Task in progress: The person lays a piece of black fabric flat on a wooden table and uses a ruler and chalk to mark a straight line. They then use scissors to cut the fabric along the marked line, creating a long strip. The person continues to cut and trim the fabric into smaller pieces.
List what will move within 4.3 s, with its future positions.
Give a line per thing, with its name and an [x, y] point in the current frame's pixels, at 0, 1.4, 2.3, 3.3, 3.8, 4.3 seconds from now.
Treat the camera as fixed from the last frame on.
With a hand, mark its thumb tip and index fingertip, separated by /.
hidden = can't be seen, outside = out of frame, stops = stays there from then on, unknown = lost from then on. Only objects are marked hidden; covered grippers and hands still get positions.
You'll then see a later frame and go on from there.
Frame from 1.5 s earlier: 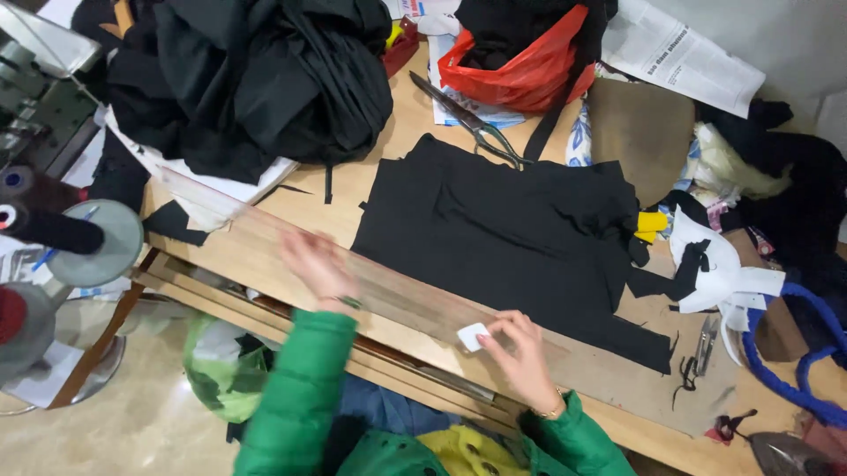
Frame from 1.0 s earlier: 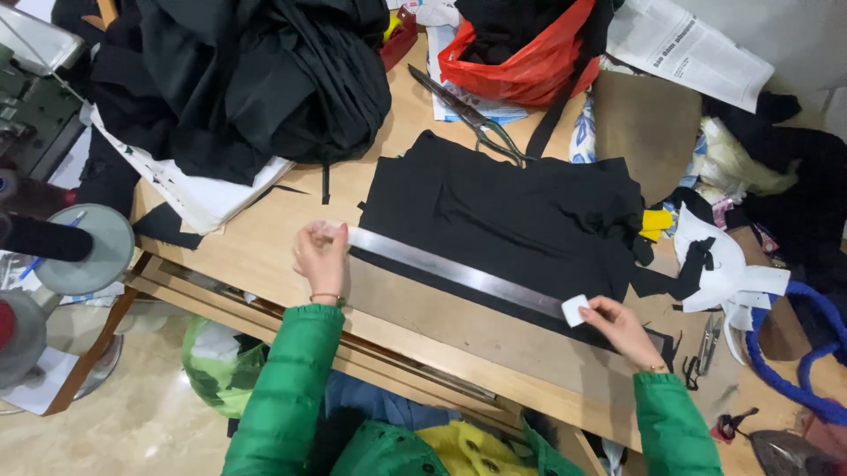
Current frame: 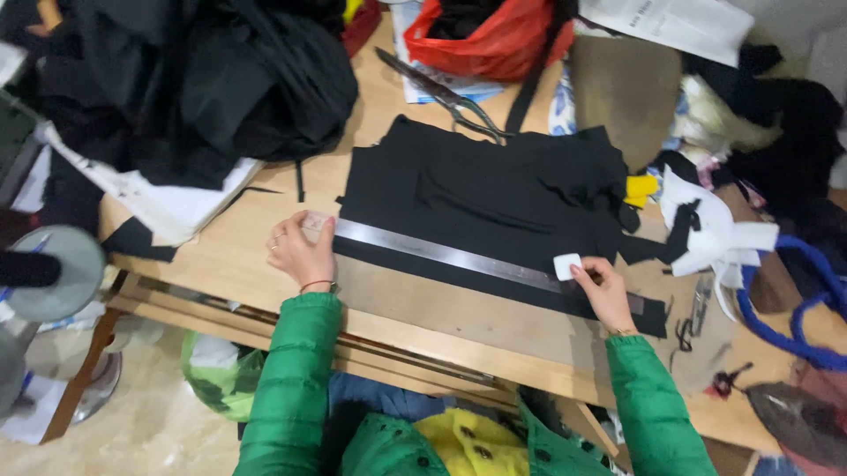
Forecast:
white square tailor's chalk: [566, 267] [360, 206] [488, 236] [592, 264] [659, 306] [664, 303]
left hand: [333, 223]/[306, 216] [433, 281]/[412, 246] [461, 286]/[442, 257] [504, 300]/[492, 264] [418, 256]/[403, 238] [296, 214]/[291, 207]
right hand: [571, 266]/[575, 269] [364, 205]/[364, 202] [493, 236]/[493, 232] [597, 264]/[596, 260] [665, 308]/[664, 311] [674, 305]/[669, 307]

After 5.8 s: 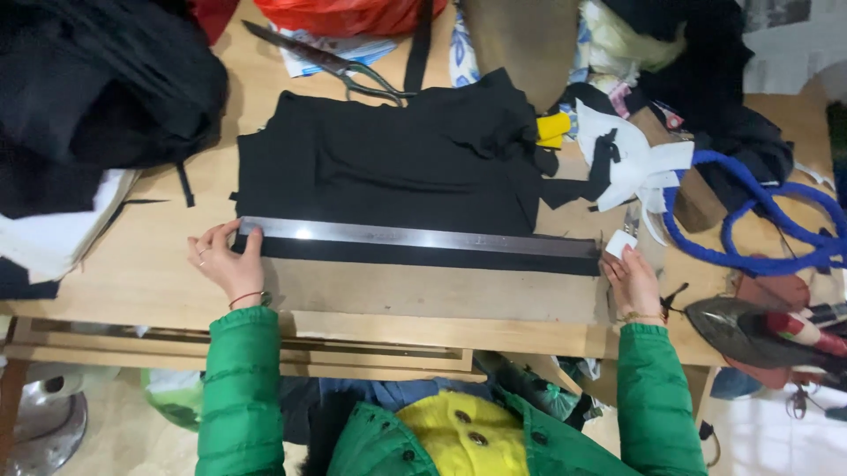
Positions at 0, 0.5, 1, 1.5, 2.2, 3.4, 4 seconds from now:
long clear plastic ruler: [430, 239] [431, 239] [430, 238] [422, 235] [419, 237] [401, 239] [411, 237]
white square tailor's chalk: [619, 245] [619, 244] [620, 244] [620, 242] [598, 228] [411, 219] [420, 219]
left hand: [259, 231]/[238, 223] [262, 234]/[240, 228] [261, 232]/[238, 226] [256, 227]/[236, 221] [267, 235]/[233, 223] [398, 273]/[375, 234] [476, 283]/[461, 244]
right hand: [624, 245]/[622, 245] [624, 244]/[619, 245] [623, 244]/[619, 245] [627, 246]/[622, 240] [601, 231]/[603, 237] [413, 215]/[417, 213] [422, 219]/[426, 215]

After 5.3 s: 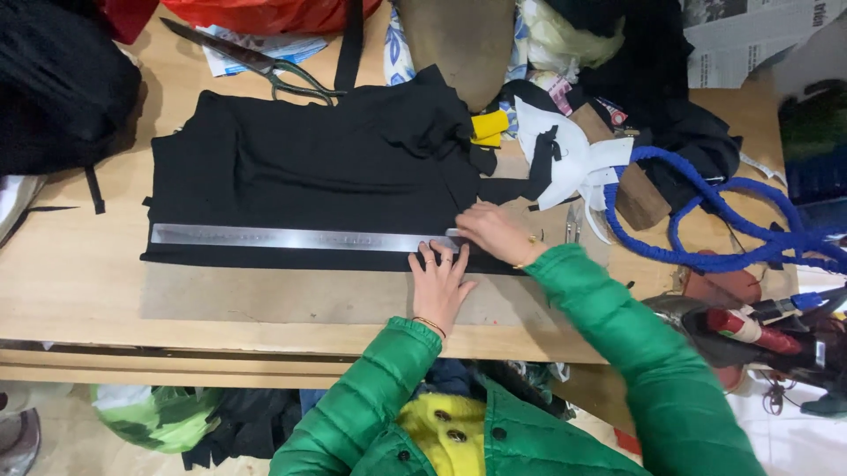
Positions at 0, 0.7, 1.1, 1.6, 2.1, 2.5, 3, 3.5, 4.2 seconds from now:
long clear plastic ruler: [355, 241] [346, 240] [349, 239] [362, 237] [373, 244] [347, 214] [299, 195] [162, 223] [88, 195]
white square tailor's chalk: [454, 233] [541, 286] [518, 289] [501, 288] [463, 293] [467, 285] [423, 270] [310, 257] [193, 148]
left hand: [474, 285]/[464, 247] [444, 256]/[436, 235] [441, 255]/[428, 237] [434, 252]/[421, 235] [440, 251]/[437, 249] [270, 251]/[222, 226] [196, 265]/[147, 242] [180, 260]/[139, 245] [177, 264]/[135, 249]
right hand: [459, 230]/[466, 232] [546, 288]/[548, 286] [524, 290]/[527, 290] [509, 287]/[514, 286] [473, 290]/[477, 291] [474, 283]/[477, 288] [432, 266]/[435, 273] [317, 252]/[326, 254] [195, 147]/[201, 140]

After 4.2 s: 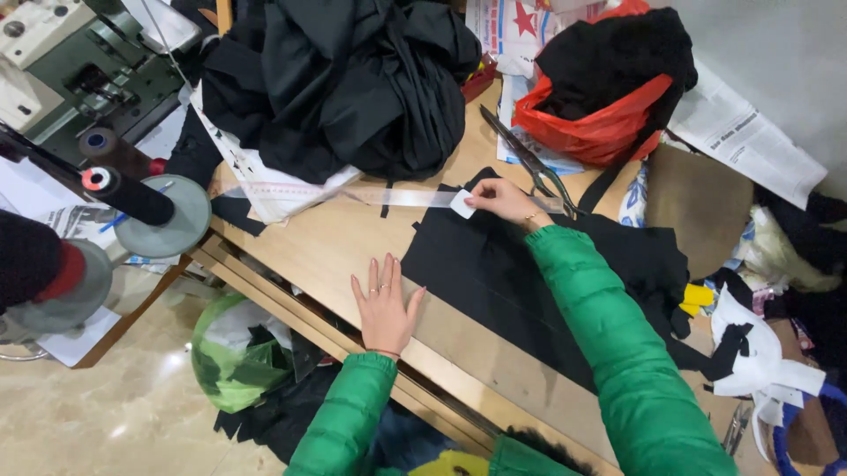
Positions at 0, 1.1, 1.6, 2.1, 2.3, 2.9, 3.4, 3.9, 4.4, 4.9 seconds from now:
long clear plastic ruler: [360, 194] [381, 188] stops
white square tailor's chalk: [463, 204] [465, 155] stops
large tailor's scissors: [529, 161] [530, 162] [537, 152] [678, 235] [773, 300] outside outside outside outside [767, 475]
left hand: [424, 287]/[397, 259] [423, 286]/[396, 255] [425, 284]/[398, 254] [422, 282]/[394, 258] [417, 286]/[388, 264] outside/[671, 444] outside/[700, 448] stops
right hand: [463, 203]/[467, 199] [556, 197]/[565, 174] [576, 195]/[587, 179] [698, 282]/[715, 276] [765, 356]/[777, 348] outside/[757, 474] outside outside outside/[759, 460] outside/[751, 459]

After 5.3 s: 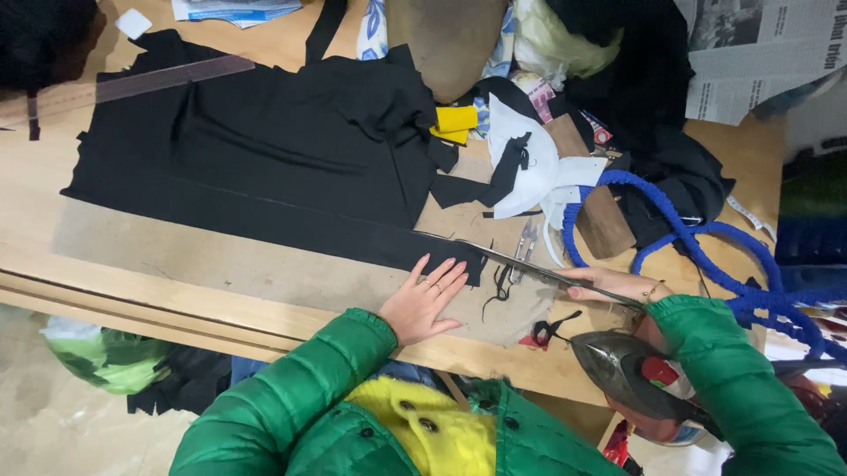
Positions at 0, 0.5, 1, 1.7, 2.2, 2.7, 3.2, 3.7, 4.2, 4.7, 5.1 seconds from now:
large tailor's scissors: [556, 278] [525, 260] [516, 260] [502, 255] [490, 250] [467, 244] [464, 242] [437, 238] [424, 231] [424, 226] [381, 227]
right hand: [562, 291]/[545, 273] [526, 271]/[523, 278] [514, 274]/[517, 272] [500, 267]/[501, 267] [489, 263]/[502, 265] [462, 259]/[474, 259] [455, 256]/[467, 254] [430, 252]/[444, 247] [419, 245]/[424, 239] [420, 238]/[430, 237] [373, 239]/[393, 243]

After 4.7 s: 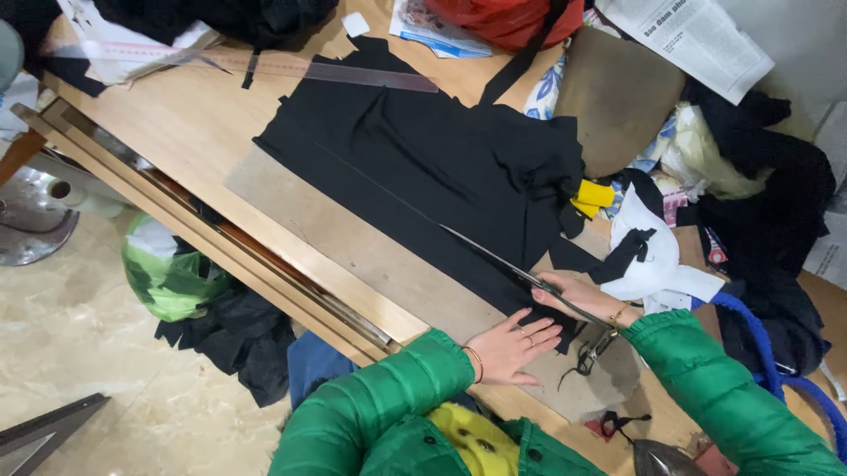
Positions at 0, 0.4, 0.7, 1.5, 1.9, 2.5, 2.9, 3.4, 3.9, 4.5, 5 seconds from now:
large tailor's scissors: [532, 279] [508, 268] [506, 268] [475, 247] [468, 244] [450, 233] [430, 220] [409, 204] [386, 188] [364, 174] [358, 170]
left hand: [539, 386]/[558, 338] [536, 384]/[558, 339] [530, 382]/[553, 347] [311, 200]/[298, 165] [292, 183]/[278, 148] [293, 183]/[278, 150] [290, 182]/[276, 150] [289, 180]/[275, 148] [288, 178]/[272, 146] stops
right hand: [528, 289]/[531, 291] [502, 277]/[509, 286] [500, 272]/[507, 290] [469, 250]/[475, 263] [461, 249]/[471, 267] [442, 237]/[453, 255] [420, 224]/[432, 239] [396, 207]/[409, 226] [377, 190]/[393, 211] [351, 174]/[369, 199] [344, 170]/[362, 192]

